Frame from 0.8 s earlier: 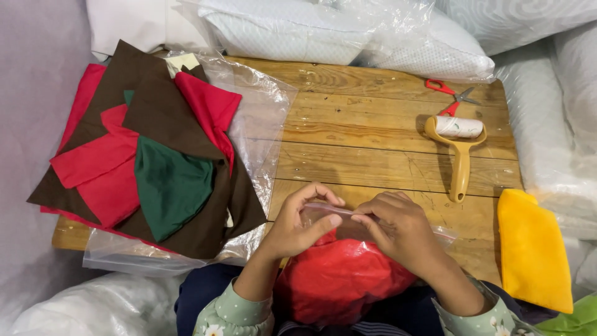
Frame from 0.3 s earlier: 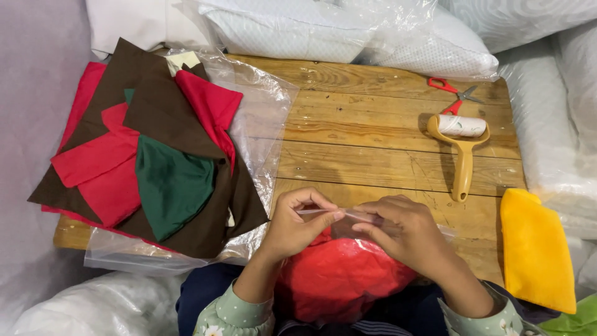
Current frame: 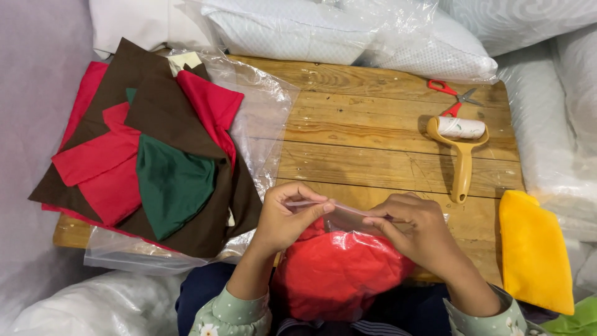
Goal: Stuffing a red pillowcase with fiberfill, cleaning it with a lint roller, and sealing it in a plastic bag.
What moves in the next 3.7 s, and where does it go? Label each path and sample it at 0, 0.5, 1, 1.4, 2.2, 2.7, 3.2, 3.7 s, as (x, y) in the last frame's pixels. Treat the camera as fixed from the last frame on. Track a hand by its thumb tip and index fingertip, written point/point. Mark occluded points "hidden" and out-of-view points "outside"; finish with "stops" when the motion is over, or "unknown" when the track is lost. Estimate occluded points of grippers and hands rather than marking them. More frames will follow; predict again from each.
clear zip bag with red pillowcase: (340, 265) (337, 257) (349, 258) (353, 259) (370, 255) (457, 258) (437, 288) outside
left hand: (334, 208)/(327, 198) (308, 199)/(300, 193) (305, 197)/(297, 194) (306, 198)/(297, 195) (287, 194)/(297, 182) (352, 321)/(386, 213) (385, 283)/(388, 231) (354, 248)/(360, 189)
right hand: (367, 219)/(363, 218) (402, 210)/(396, 213) (413, 216)/(413, 217) (424, 210)/(427, 212) (473, 191)/(465, 197) outside/(580, 213) (463, 329)/(490, 256) outside

